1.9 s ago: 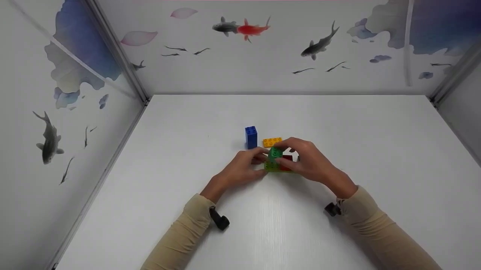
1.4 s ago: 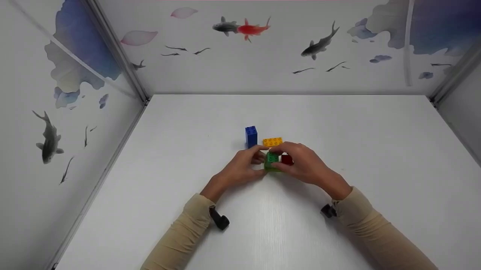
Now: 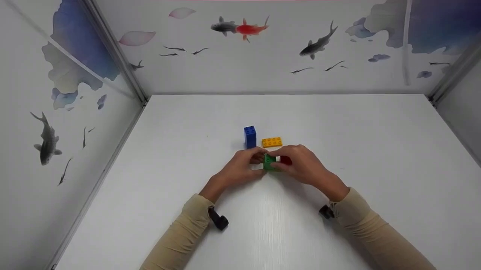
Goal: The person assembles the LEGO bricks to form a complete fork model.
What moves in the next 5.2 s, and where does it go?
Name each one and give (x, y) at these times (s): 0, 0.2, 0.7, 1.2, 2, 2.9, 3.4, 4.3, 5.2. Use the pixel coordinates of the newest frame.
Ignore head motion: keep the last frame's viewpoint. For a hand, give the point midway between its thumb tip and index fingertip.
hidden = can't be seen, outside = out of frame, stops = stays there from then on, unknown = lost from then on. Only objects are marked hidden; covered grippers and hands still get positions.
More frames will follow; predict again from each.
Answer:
green square LEGO brick: (269, 161) (269, 161) (268, 161) (268, 161) (269, 161) (265, 139) (265, 132) (266, 131) (270, 135)
lime LEGO plate with red and green bricks: (286, 162) (286, 162) (286, 162) (286, 162) (286, 160) (284, 142) (285, 135) (285, 135) (289, 138)
yellow LEGO plate: (271, 142) (271, 142) (271, 142) (271, 142) (271, 142) (271, 142) (272, 144) (276, 147) (287, 165)
left hand: (271, 164) (272, 164) (271, 164) (272, 165) (273, 165) (268, 144) (268, 136) (269, 136) (272, 139)
right hand: (273, 162) (273, 161) (272, 162) (272, 163) (273, 162) (302, 141) (283, 141) (287, 144) (296, 167)

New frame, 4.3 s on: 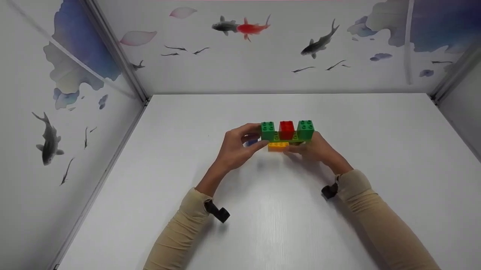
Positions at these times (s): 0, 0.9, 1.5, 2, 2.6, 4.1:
green square LEGO brick: (268, 130) (272, 134) (272, 135) (272, 136) (274, 142) (273, 156)
lime LEGO plate with red and green bricks: (286, 134) (291, 137) (291, 139) (291, 139) (292, 146) (290, 159)
yellow LEGO plate: (278, 147) (288, 164) stops
left hand: (270, 135) (274, 139) (274, 140) (274, 140) (276, 146) (274, 161)
right hand: (289, 143) (298, 167) (302, 153) (311, 144) (310, 150) (310, 162)

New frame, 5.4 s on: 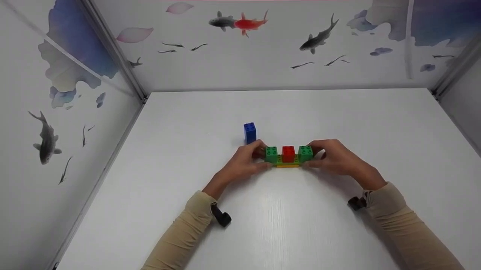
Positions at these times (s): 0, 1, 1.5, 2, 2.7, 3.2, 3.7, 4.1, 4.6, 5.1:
yellow LEGO plate: (288, 165) (288, 165) (288, 165) (288, 165) (288, 165) (288, 165) (288, 165) (288, 165) (286, 165) (286, 155)
tall blue LEGO brick: (250, 133) (250, 133) (250, 133) (250, 133) (250, 133) (250, 133) (250, 133) (250, 134) (252, 134) (259, 138)
left hand: (273, 160) (274, 161) (274, 162) (274, 162) (264, 129) (250, 123) (251, 126) (252, 129) (254, 129) (262, 132)

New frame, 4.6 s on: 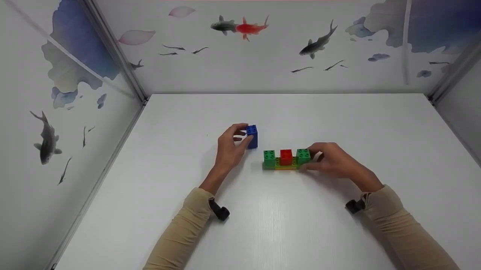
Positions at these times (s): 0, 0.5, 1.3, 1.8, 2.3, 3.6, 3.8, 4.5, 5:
green square LEGO brick: (269, 157) (270, 147) (273, 133) (271, 136) (271, 135) (271, 140) stops
lime LEGO plate with red and green bricks: (286, 160) (287, 150) (290, 139) (290, 140) (290, 139) (290, 144) stops
yellow LEGO plate: (286, 167) (286, 158) (288, 148) (288, 150) (288, 148) (288, 154) stops
tall blue LEGO brick: (252, 137) (259, 140) (283, 158) (286, 160) stops
left hand: (254, 131) (262, 135) (284, 151) (286, 153) (270, 140) (271, 146) stops
right hand: (306, 164) (306, 156) (309, 146) (309, 147) (310, 145) (309, 151) stops

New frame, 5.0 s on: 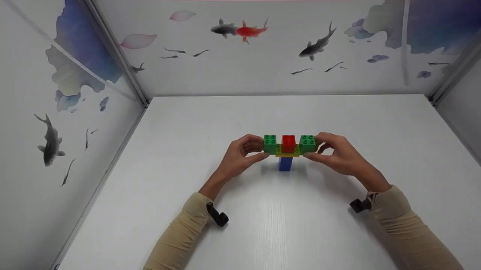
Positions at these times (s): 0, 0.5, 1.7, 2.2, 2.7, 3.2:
green square LEGO brick: (270, 143) (270, 143) (271, 130) (270, 130) (271, 134) (270, 138)
lime LEGO plate with red and green bricks: (288, 147) (288, 147) (289, 135) (287, 134) (287, 137) (286, 141)
yellow LEGO plate: (287, 155) (287, 155) (288, 145) (287, 142) (288, 146) (287, 148)
left hand: (270, 149) (270, 149) (270, 138) (269, 134) (270, 139) (270, 142)
right hand: (308, 152) (308, 153) (311, 137) (312, 136) (309, 141) (308, 144)

